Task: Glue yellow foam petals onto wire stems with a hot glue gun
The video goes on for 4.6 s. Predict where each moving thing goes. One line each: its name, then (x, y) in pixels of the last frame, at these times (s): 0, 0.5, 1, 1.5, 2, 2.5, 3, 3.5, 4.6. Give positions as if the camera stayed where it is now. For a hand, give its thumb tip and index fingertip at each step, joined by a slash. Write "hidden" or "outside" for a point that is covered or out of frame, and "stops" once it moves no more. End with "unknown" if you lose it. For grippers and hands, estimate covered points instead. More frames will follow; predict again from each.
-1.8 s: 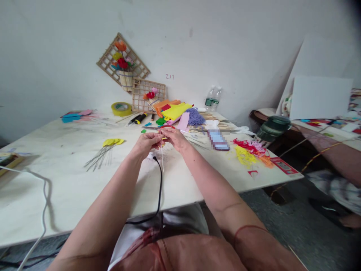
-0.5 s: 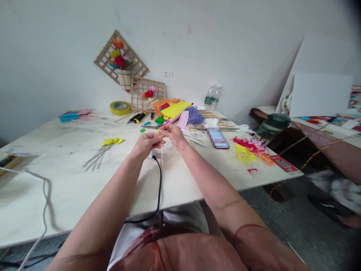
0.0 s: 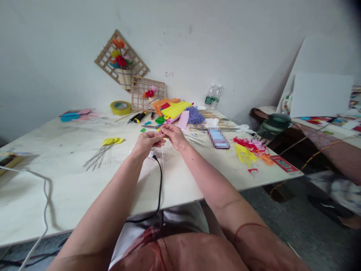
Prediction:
wire stem with yellow foam petal: (161, 135) (160, 134) (138, 123) (141, 127) (151, 133) (154, 133) (156, 136) (160, 132) (162, 131)
yellow foam petal: hidden hidden (161, 144) (161, 144) (160, 133) (156, 133) (157, 136) (161, 131) (163, 130)
left hand: (166, 136)/(163, 138) (167, 136)/(163, 140) (144, 126)/(143, 126) (149, 126)/(147, 128) (154, 131)/(152, 132) (152, 131)/(151, 131) (156, 131)/(155, 131) (159, 133)/(157, 135) (167, 137)/(163, 136)
right hand: (161, 129)/(162, 129) (161, 130)/(161, 130) (163, 139)/(162, 138) (165, 142)/(162, 143) (161, 135)/(160, 136) (160, 133)/(157, 136) (159, 131)/(157, 133) (162, 130)/(162, 127) (163, 126)/(162, 123)

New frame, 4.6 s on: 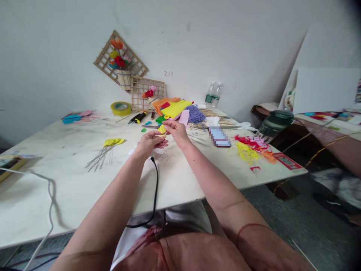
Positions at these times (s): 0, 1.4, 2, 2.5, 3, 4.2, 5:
white hot glue gun: (135, 151) (135, 151) (137, 151) (153, 134) (158, 119) (155, 123) (155, 123)
wire stem with yellow foam petal: (162, 130) (160, 129) (113, 112) (101, 114) (130, 120) (139, 124) (139, 124)
yellow foam petal: (162, 129) (167, 135) hidden hidden hidden hidden hidden
left hand: (167, 137)/(163, 135) (164, 136)/(161, 132) (125, 116)/(121, 114) (114, 115)/(111, 116) (138, 127)/(135, 124) (146, 131)/(143, 128) (146, 131)/(144, 129)
right hand: (163, 125)/(162, 123) (165, 124)/(163, 128) (136, 157)/(145, 149) (157, 140)/(162, 134) (153, 128)/(154, 129) (153, 125)/(155, 135) (152, 126)/(157, 137)

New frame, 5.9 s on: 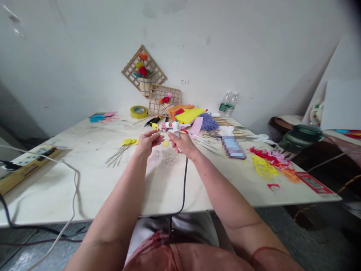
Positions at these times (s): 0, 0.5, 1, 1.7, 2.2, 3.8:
white hot glue gun: (173, 128) (176, 127) (156, 150) (163, 157) stops
wire stem with yellow foam petal: (155, 126) (138, 119) (138, 112) (151, 121) (154, 122) (175, 134)
yellow foam petal: (166, 144) (166, 144) (166, 144) (166, 144) (165, 145) (180, 142)
left hand: (160, 134)/(159, 131) (146, 125)/(144, 122) (147, 120)/(145, 117) (159, 128)/(156, 126) (160, 129)/(157, 127) (177, 143)/(176, 138)
right hand: (168, 132)/(171, 141) (173, 131)/(173, 137) (155, 157)/(161, 153) (168, 147)/(166, 146) (166, 139)/(166, 145) (177, 133)/(176, 134)

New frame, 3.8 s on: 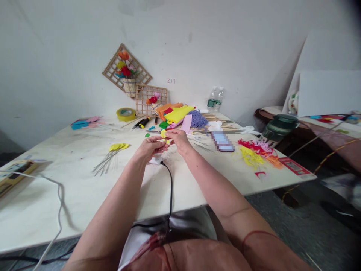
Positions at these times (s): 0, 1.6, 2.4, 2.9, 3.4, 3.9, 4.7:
wire stem with yellow foam petal: (164, 134) (155, 129) (155, 129) (157, 129) (161, 132) (161, 132) (152, 126)
left hand: (166, 143)/(166, 138) (159, 138)/(156, 134) (159, 136)/(155, 133) (160, 138)/(157, 133) (163, 141)/(162, 136) (164, 141)/(164, 135) (157, 135)/(153, 131)
right hand: (165, 133)/(165, 134) (194, 137)/(192, 135) (159, 144)/(159, 142) (167, 134)/(165, 133) (166, 133)/(165, 132) (166, 133)/(168, 132) (162, 137)/(162, 140)

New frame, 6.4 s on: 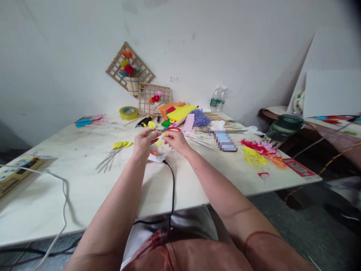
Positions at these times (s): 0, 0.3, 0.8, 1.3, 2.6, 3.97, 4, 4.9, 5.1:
wire stem with yellow foam petal: (152, 126) (152, 126) (153, 125) (152, 125) (153, 126) (158, 128) (159, 128) (167, 134) (167, 134)
left hand: (158, 133)/(154, 130) (159, 133)/(155, 130) (159, 132)/(157, 130) (159, 132)/(157, 129) (160, 133)/(159, 130) (162, 134)/(161, 132) (163, 135)/(162, 133) (169, 141)/(168, 140) (169, 142)/(168, 141)
right hand: (163, 138)/(164, 141) (163, 138)/(163, 143) (163, 138)/(164, 143) (163, 138)/(164, 142) (162, 140)/(162, 143) (167, 131)/(167, 136) (167, 131)/(168, 135) (168, 133)/(169, 135) (169, 134)/(169, 136)

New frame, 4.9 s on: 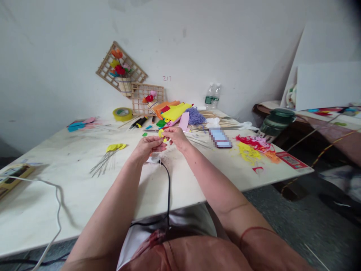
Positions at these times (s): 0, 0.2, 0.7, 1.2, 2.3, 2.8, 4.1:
wire stem with yellow foam petal: (161, 134) (161, 134) (162, 135) (162, 136) (162, 136) (149, 127) (147, 127)
left hand: (163, 141)/(162, 140) (163, 142)/(163, 141) (163, 143)/(162, 141) (163, 143)/(161, 141) (162, 143)/(161, 141) (153, 134)/(151, 133) (151, 133)/(150, 132)
right hand: (162, 133)/(163, 135) (163, 134)/(163, 136) (164, 135)/(164, 137) (165, 136)/(165, 138) (165, 134)/(165, 138) (157, 139)/(159, 143) (153, 145)/(157, 147)

